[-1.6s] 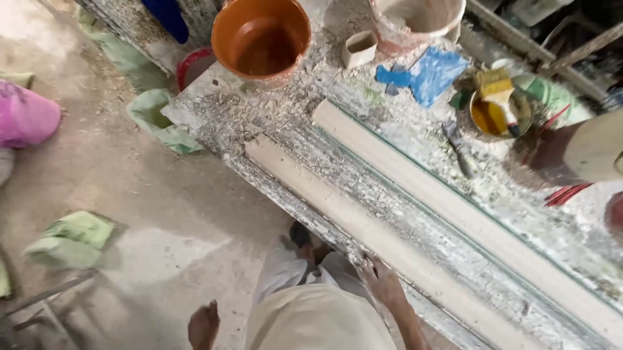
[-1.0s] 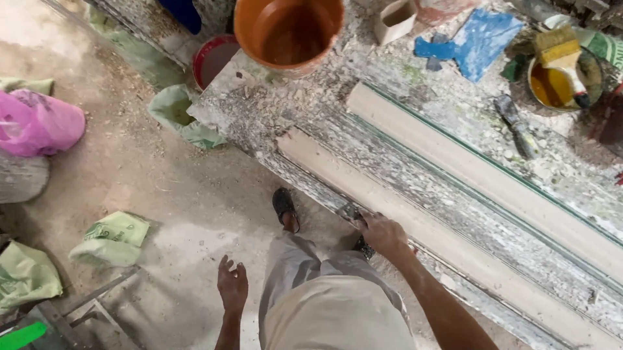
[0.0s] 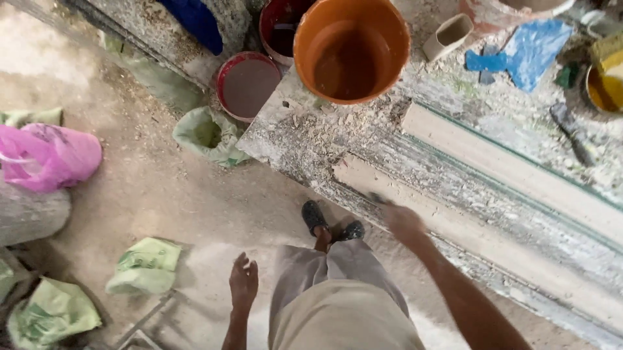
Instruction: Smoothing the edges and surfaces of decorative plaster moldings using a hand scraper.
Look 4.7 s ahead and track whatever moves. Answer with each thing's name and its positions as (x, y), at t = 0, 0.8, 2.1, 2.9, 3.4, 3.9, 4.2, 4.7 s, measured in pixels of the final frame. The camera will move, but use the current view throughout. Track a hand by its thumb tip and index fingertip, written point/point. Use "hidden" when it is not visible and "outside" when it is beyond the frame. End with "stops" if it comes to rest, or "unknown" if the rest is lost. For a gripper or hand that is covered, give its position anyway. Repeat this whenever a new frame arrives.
red-handled hand scraper: (397, 214) (366, 202) (317, 204) (320, 207) (329, 194) (333, 193) (335, 194) (345, 190)
left hand: (252, 261)/(244, 253) (286, 203)/(281, 193) (332, 172)/(325, 172) (331, 175)/(328, 173) (330, 179)/(327, 176) (331, 182)/(327, 183) (340, 165)/(345, 160) (343, 168)/(339, 167)
right hand: (377, 201)/(382, 216) (358, 206)/(358, 208) (324, 187)/(324, 195) (316, 201)/(330, 195) (330, 179)/(327, 185) (334, 170)/(332, 182) (341, 169)/(335, 176) (337, 174)/(340, 180)

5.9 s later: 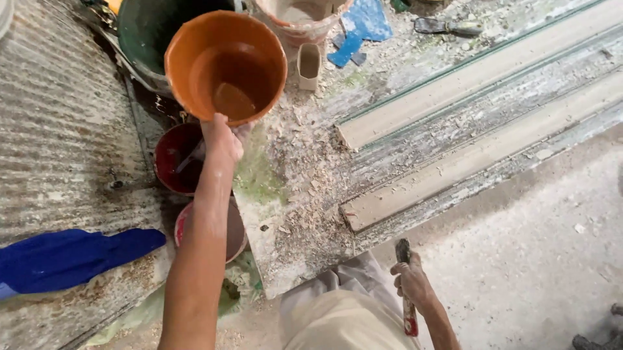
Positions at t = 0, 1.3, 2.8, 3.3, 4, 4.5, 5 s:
red-handled hand scraper: (407, 287) (330, 241) (371, 176) (360, 176) (371, 162) (364, 167) (374, 149)
orange plastic bucket: (226, 70) (224, 84) stops
left hand: (226, 113)/(223, 103) (311, 205)/(319, 197) (355, 137)/(356, 132) (362, 135)/(353, 135) (375, 131)/(365, 130) (337, 146)/(340, 131) (343, 142)/(338, 133)
right hand: (397, 265)/(400, 256) (317, 238)/(316, 225) (352, 162)/(355, 169) (344, 160)/(349, 165) (348, 149)/(353, 154) (352, 153)/(354, 142) (345, 144)/(351, 137)

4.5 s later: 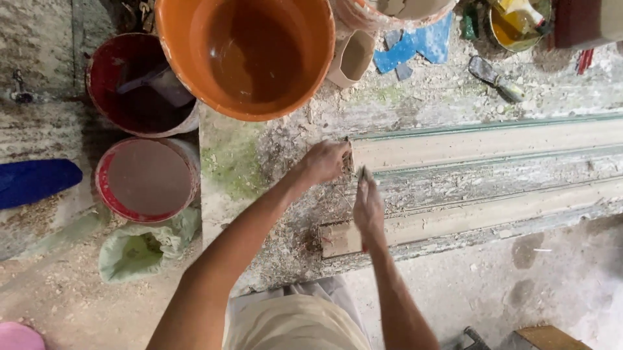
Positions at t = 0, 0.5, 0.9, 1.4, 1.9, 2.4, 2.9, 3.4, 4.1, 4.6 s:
red-handled hand scraper: (365, 206) (381, 189) (362, 184) (380, 177) (365, 167) (355, 216) (348, 201) (360, 197) (381, 188) (379, 184)
left hand: (341, 163)/(350, 147) (351, 165)/(348, 151) (347, 162)/(347, 154) (348, 164)/(346, 162) (347, 160)/(343, 163) (359, 152)/(363, 153) (361, 152)/(365, 156) (356, 152)/(360, 154) (359, 173)/(362, 177) (362, 181)/(363, 179)
right hand: (360, 187)/(364, 173) (354, 171)/(361, 162) (348, 166)/(359, 161) (351, 162)/(359, 152) (352, 157)/(355, 163) (352, 182)/(352, 183) (347, 172)/(345, 174) (345, 176)/(350, 175) (370, 160)/(369, 166) (359, 160)/(364, 169)

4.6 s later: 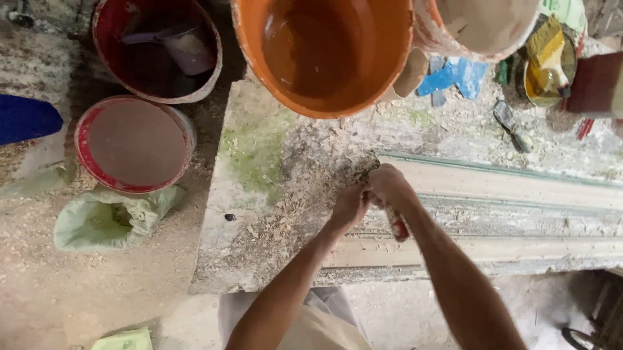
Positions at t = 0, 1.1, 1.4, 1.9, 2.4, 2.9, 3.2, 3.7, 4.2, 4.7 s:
red-handled hand scraper: (388, 202) (352, 235) (355, 188) (343, 179) (356, 156) (411, 223) (452, 222) (435, 213) (445, 204) (456, 205)
left hand: (374, 197)/(374, 194) (377, 136)/(377, 136) (352, 150)/(350, 147) (320, 150)/(328, 136) (324, 156)/(329, 134) (360, 182)/(364, 166) (351, 179)/(356, 165) (356, 178)/(355, 159) (352, 176)/(352, 157) (351, 176)/(350, 158)
right hand: (373, 175)/(374, 184) (343, 229)/(347, 210) (346, 185)/(343, 168) (346, 179)/(338, 160) (360, 155)/(355, 162) (401, 216)/(395, 204) (425, 218)/(423, 208) (419, 220)/(413, 211) (421, 197)/(418, 208) (432, 209)/(427, 204)

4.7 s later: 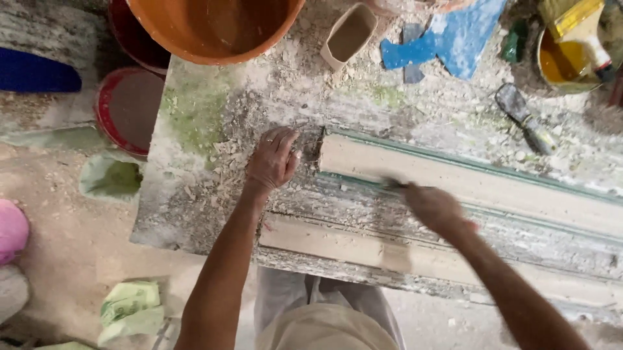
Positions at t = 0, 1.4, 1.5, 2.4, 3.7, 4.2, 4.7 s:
red-handled hand scraper: (426, 202) (296, 181) (337, 188) (439, 207) (585, 236) outside (573, 231)
left hand: (296, 150)/(296, 130) (291, 158)/(296, 134) (290, 157)/(297, 134) (315, 137)/(303, 142) (469, 166)/(475, 142) (458, 158)/(462, 139) outside
right hand: (396, 202)/(393, 196) (335, 171)/(337, 176) (370, 180)/(366, 180) (468, 208)/(458, 195) (606, 230)/(594, 225) outside (610, 225)/(587, 223)

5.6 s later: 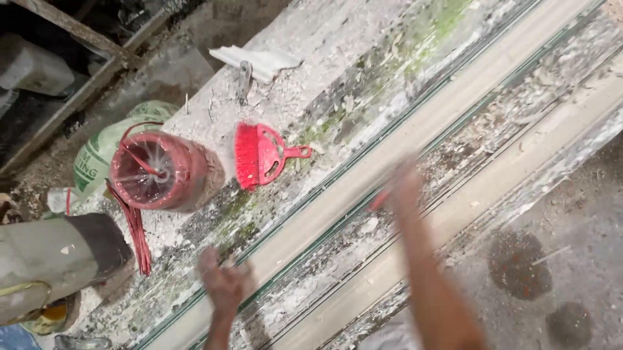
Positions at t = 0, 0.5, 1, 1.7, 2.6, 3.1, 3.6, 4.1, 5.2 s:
red-handled hand scraper: (391, 187) (425, 164) (560, 53) (554, 47) outside outside outside outside (249, 299)
left hand: (238, 256)/(221, 247) (294, 217)/(276, 200) (306, 200)/(289, 188) (422, 111)/(405, 92) (420, 112)/(401, 96) (417, 114)/(396, 98) (415, 115)/(394, 102) (413, 109)/(391, 97) outside
right hand: (392, 182)/(394, 170) (427, 136)/(424, 147) (570, 17)/(545, 37) (570, 16)/(550, 29) outside (602, 30)/(578, 38) outside outside (239, 329)/(248, 311)

